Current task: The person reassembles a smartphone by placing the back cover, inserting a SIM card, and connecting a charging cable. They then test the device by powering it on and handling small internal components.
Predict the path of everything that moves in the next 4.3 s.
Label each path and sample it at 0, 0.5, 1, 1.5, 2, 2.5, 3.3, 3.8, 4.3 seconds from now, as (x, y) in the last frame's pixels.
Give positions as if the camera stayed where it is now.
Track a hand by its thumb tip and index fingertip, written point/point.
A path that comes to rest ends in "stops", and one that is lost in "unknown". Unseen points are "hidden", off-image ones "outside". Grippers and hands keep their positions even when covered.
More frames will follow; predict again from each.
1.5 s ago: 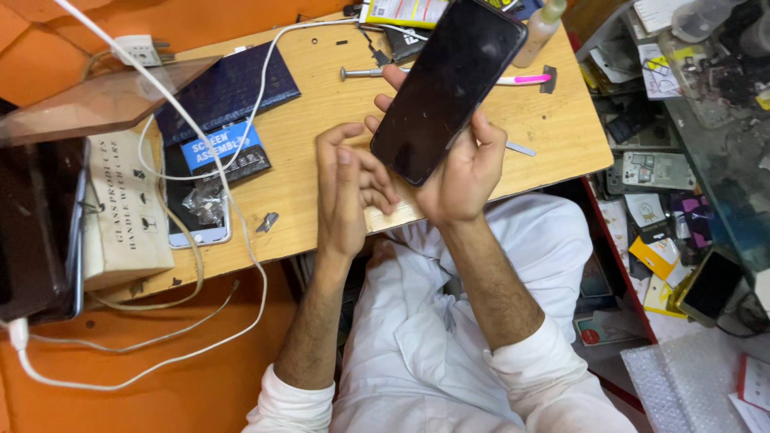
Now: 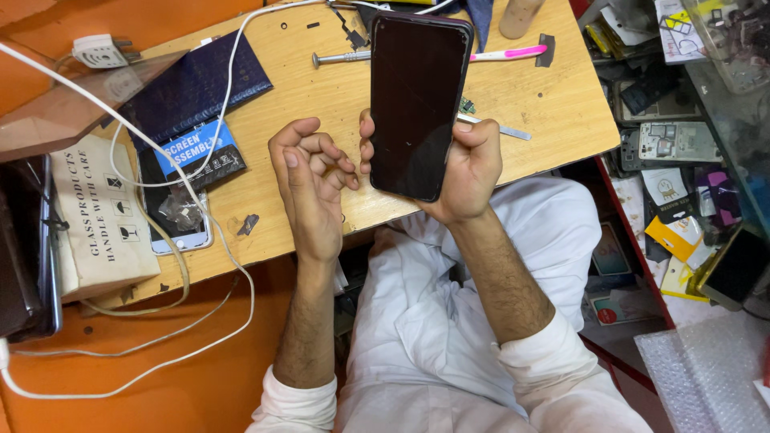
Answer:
black Infinix smartphone: (416, 108) (409, 109) (405, 111) (387, 106) (399, 95) (395, 92) (400, 111) (400, 119) (401, 119)
left hand: (288, 153)/(316, 126) (290, 154)/(318, 127) (303, 154)/(320, 128) (395, 154)/(386, 125) (417, 177)/(406, 148) (424, 189)/(423, 160) (432, 207)/(438, 179) (344, 180)/(333, 163) (326, 171)/(317, 156)
right hand: (463, 119)/(380, 113) (456, 114)/(376, 106) (453, 118)/(379, 99) (433, 151)/(375, 91) (434, 162)/(385, 86) (438, 154)/(385, 85) (447, 139)/(374, 107) (449, 131)/(375, 112) (450, 138)/(373, 110)

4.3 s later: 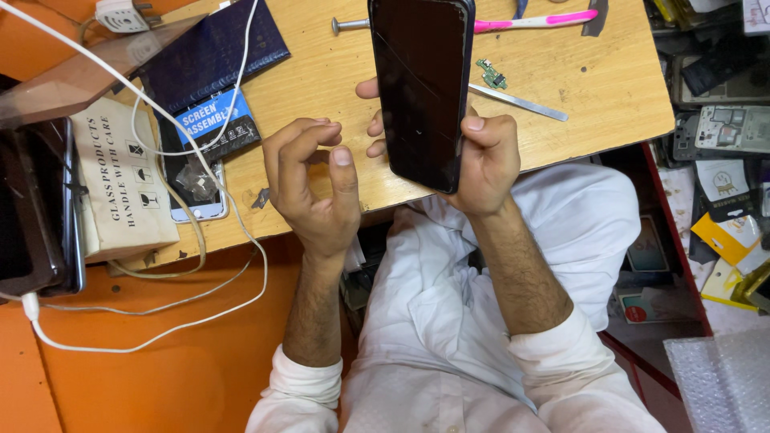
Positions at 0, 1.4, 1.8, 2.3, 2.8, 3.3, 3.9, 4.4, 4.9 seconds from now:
right hand: (474, 114)/(393, 82) (482, 111)/(397, 87) (482, 110)/(395, 89) (484, 107)/(396, 87) (481, 107)/(396, 84) (482, 109)/(400, 84) (485, 102)/(396, 83) (484, 98)/(400, 63) (476, 89)/(392, 77)

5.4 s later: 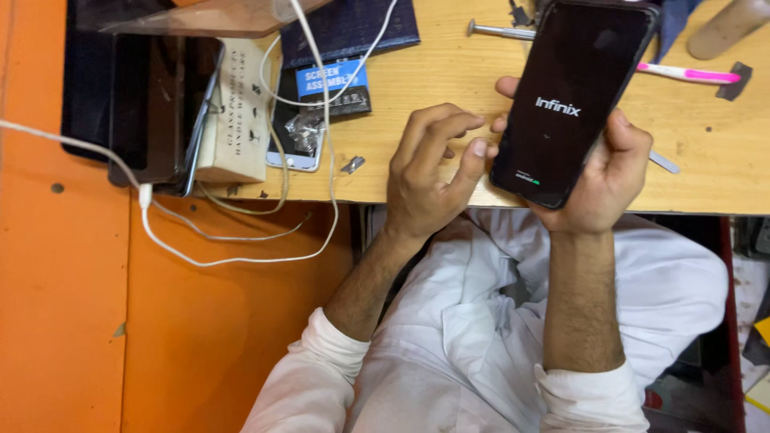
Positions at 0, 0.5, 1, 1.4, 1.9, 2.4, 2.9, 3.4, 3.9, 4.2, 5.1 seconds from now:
black Infinix smartphone: (568, 100) (561, 87) (541, 99) (502, 56) (512, 61) (531, 46) (493, 54) (487, 67) (467, 63) (468, 65) (480, 59)
white charging cable: (333, 198) (333, 198) (333, 198) (333, 198) (333, 198) (333, 198) (333, 198) (333, 198) (333, 198) (333, 198) (312, 180)
left hand: (479, 144)/(475, 119) (468, 253)/(468, 248) (467, 276)/(467, 266) (519, 320)/(524, 312) (489, 302)/(490, 300) (453, 293)/(452, 284) (462, 301)/(456, 297) (346, 247)/(338, 238) (239, 234)/(231, 223) (235, 241)/(227, 227) (122, 174)/(109, 185)
right hand: (627, 108)/(544, 77) (634, 90)/(534, 57) (582, 91)/(536, 61) (485, 106)/(519, 38) (488, 110)/(541, 35) (503, 110)/(562, 24) (468, 116)/(496, 42) (465, 122)/(489, 63) (450, 121)/(470, 67) (453, 118)/(470, 67) (464, 120)/(490, 39)

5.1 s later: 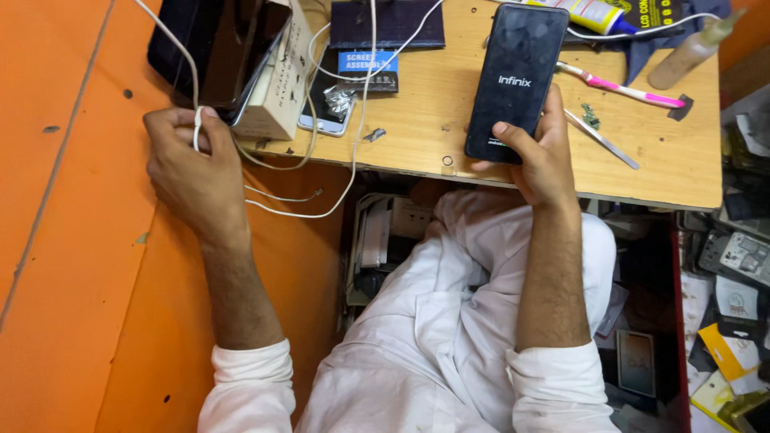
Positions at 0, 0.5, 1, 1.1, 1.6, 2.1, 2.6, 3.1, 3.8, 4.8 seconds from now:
black Infinix smartphone: (516, 83) (510, 81) (527, 77) (533, 82) (534, 119) (530, 124) (531, 122) (538, 121) (513, 125) (464, 91)
white charging cable: (354, 162) (341, 165) (350, 170) (365, 168) (393, 170) (386, 165) (387, 168) (387, 165) (392, 180) (392, 180)
left hand: (206, 116)/(192, 122) (198, 113)/(189, 123) (281, 164)/(283, 165) (350, 192)/(348, 188) (470, 208)/(467, 196) (473, 202)/(468, 193) (470, 201)/(465, 192) (470, 198)/(466, 193) (385, 172)/(377, 164) (368, 189)/(363, 181)
right hand: (497, 126)/(524, 72) (497, 124)/(514, 77) (505, 135)/(538, 70) (503, 142)/(546, 76) (508, 161)/(536, 120) (502, 164)/(516, 132) (495, 169)/(522, 127) (489, 175)/(535, 124) (503, 164)/(519, 128) (488, 126)/(506, 93)

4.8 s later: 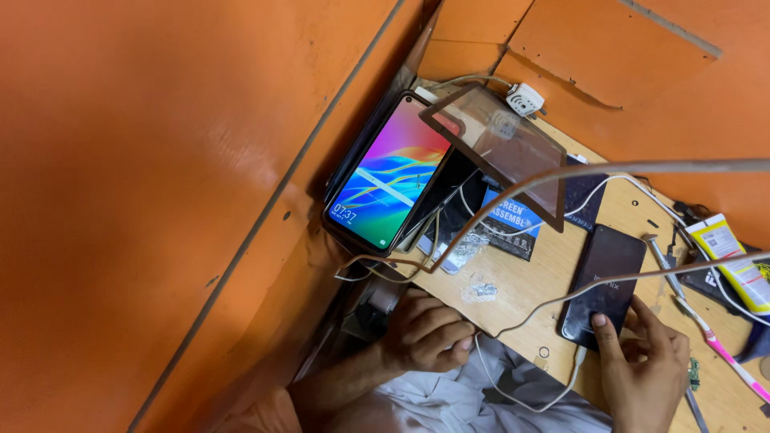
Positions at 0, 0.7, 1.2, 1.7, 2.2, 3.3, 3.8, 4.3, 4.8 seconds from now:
black Infinix smartphone: (603, 287) (599, 311) stops
cased smartphone with colourful wallpaper: (393, 171) (421, 176) (424, 171) (376, 253) (412, 342) (413, 190) (414, 170) (401, 163) (401, 163)
left hand: (464, 335)/(466, 326) (416, 233)/(319, 185) (452, 212)/(368, 145) (393, 301)/(318, 279) (419, 385)/(323, 405) (419, 240)/(368, 171) (433, 221)/(416, 184) (538, 393)/(551, 387) (595, 328)/(588, 321)
right hand: (596, 323)/(634, 306) (630, 344)/(641, 340) (624, 355)/(634, 347) (626, 355)/(633, 348) (616, 348)/(622, 345) (620, 358)/(626, 353) (613, 366)/(624, 359) (636, 377)/(641, 374) (635, 383)/(641, 380)

